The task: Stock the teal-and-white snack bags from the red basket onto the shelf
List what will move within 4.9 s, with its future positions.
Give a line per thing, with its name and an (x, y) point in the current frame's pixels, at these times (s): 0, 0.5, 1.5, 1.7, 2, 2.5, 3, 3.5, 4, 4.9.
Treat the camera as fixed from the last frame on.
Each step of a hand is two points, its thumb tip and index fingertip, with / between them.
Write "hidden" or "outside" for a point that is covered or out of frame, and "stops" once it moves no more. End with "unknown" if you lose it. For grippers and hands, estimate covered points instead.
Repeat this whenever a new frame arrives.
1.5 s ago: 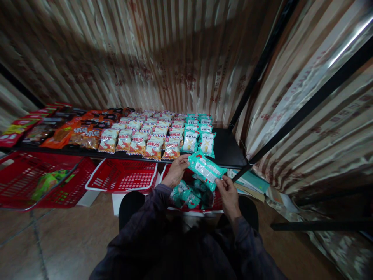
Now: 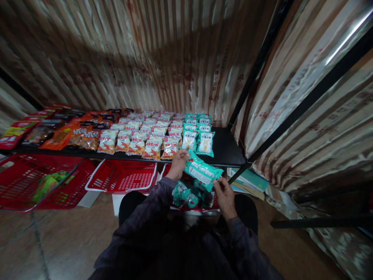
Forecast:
left hand: (192, 154)/(188, 155) (192, 155)/(188, 155) (199, 157)/(199, 157) (201, 155)/(200, 155) (197, 155)/(195, 156) (205, 169)/(201, 166) (200, 169)/(197, 165) (198, 167)/(199, 164) (197, 170)/(202, 166) (198, 170)/(201, 166)
right hand: (214, 182)/(215, 183) (217, 175)/(218, 176) (207, 181)/(204, 179) (209, 181)/(206, 181) (212, 179)/(208, 180) (213, 176)/(209, 177) (208, 178)/(208, 169) (206, 179)/(206, 169) (210, 178)/(204, 172) (206, 183)/(206, 174)

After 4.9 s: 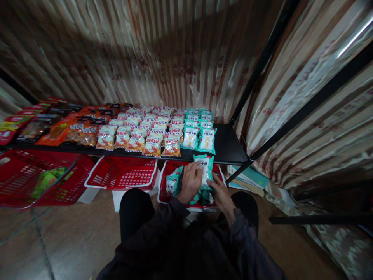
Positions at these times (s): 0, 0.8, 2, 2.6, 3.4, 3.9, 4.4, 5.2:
teal-and-white snack bag: (204, 171) (200, 171) (206, 177) (207, 175) (206, 167) (195, 148) (192, 144) (192, 142)
left hand: (200, 168)/(202, 163) (198, 156)/(195, 160) (208, 176)/(205, 171) (210, 177)/(206, 170) (206, 174)/(203, 164) (193, 155)/(188, 147) (189, 152)/(184, 142) (190, 153)/(189, 142)
right hand: (207, 180)/(207, 171) (208, 181)/(207, 172) (214, 162)/(215, 165) (213, 159)/(215, 162) (214, 151)/(213, 154) (202, 133)/(202, 136) (197, 132)/(197, 134) (195, 144)/(203, 136)

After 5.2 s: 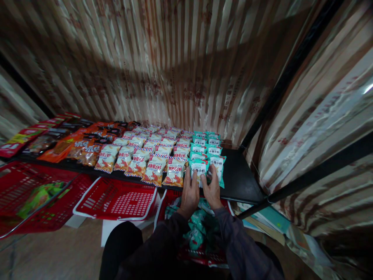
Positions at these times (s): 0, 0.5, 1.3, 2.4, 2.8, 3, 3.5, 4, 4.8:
left hand: (196, 184)/(196, 171) (197, 181)/(191, 168) (195, 181)/(190, 163) (196, 178)/(192, 165) (194, 178)/(193, 166) (195, 178)/(193, 166) (195, 178)/(194, 166) (194, 179)/(193, 166) (178, 169)/(178, 160)
right hand: (203, 175)/(212, 164) (199, 174)/(208, 163) (200, 171)/(210, 164) (199, 170)/(207, 162) (199, 169)/(205, 160) (198, 171)/(206, 162) (198, 174)/(206, 164) (198, 174)/(207, 165) (187, 185)/(188, 171)

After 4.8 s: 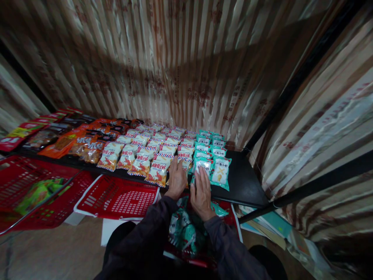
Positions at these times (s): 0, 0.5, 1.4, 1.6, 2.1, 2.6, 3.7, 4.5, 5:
left hand: (182, 170)/(183, 160) (180, 174)/(180, 163) (180, 173)/(181, 164) (180, 174)/(180, 165) (184, 187)/(187, 176) (207, 197)/(212, 186) (206, 188)/(213, 180) (211, 217)/(220, 212) (203, 211)/(206, 198)
right hand: (192, 186)/(193, 171) (181, 172)/(184, 163) (181, 170)/(181, 163) (182, 174)/(184, 165) (196, 198)/(196, 185) (219, 196)/(221, 185) (222, 178)/(224, 168) (224, 208)/(219, 200) (212, 211)/(208, 200)

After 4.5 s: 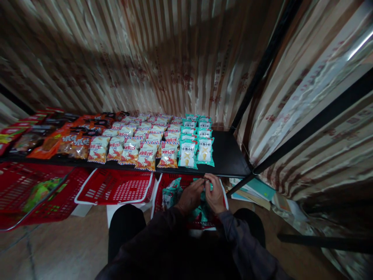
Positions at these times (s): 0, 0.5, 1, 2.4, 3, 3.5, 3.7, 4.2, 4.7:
teal-and-white snack bag: hidden (199, 185) (198, 186) (201, 188) (200, 186) (198, 171) (201, 171) (204, 176) (202, 186)
left hand: (199, 192)/(207, 187) (195, 189)/(197, 178) (192, 186)/(196, 180) (193, 179)/(193, 178) (196, 181)/(186, 180) (186, 175)/(178, 177) (190, 178)/(183, 183) (191, 184)/(189, 179) (199, 174)/(196, 171)
right hand: (208, 182)/(204, 177) (203, 188)/(199, 179) (202, 186)/(201, 181) (200, 191)/(200, 177) (202, 192)/(199, 172) (215, 176)/(219, 164) (217, 173)/(216, 171) (221, 168)/(218, 167) (212, 171)/(210, 168)

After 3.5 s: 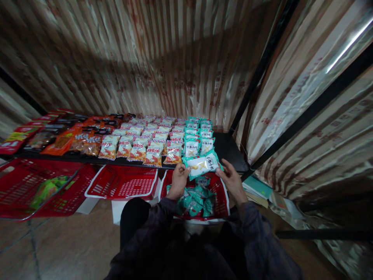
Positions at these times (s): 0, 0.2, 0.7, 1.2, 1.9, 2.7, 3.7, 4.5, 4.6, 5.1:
teal-and-white snack bag: (202, 165) (205, 165) (207, 169) (206, 177) (202, 176) (201, 172) (204, 167) (200, 165) (200, 165) (204, 169)
left hand: (192, 168)/(184, 171) (195, 171)/(189, 176) (197, 176)/(194, 172) (204, 166)/(201, 165) (202, 161)/(199, 164) (196, 156)/(193, 158) (204, 165)/(198, 161) (198, 161)/(194, 159) (198, 162)/(194, 160) (194, 162)/(190, 160)
right hand: (217, 169)/(220, 160) (219, 166)/(218, 165) (222, 163)/(219, 162) (215, 164)/(212, 163) (213, 161)/(210, 163) (207, 169)/(206, 161) (209, 166)/(210, 160) (209, 171)/(211, 168) (209, 172)/(212, 172) (213, 173)/(218, 173)

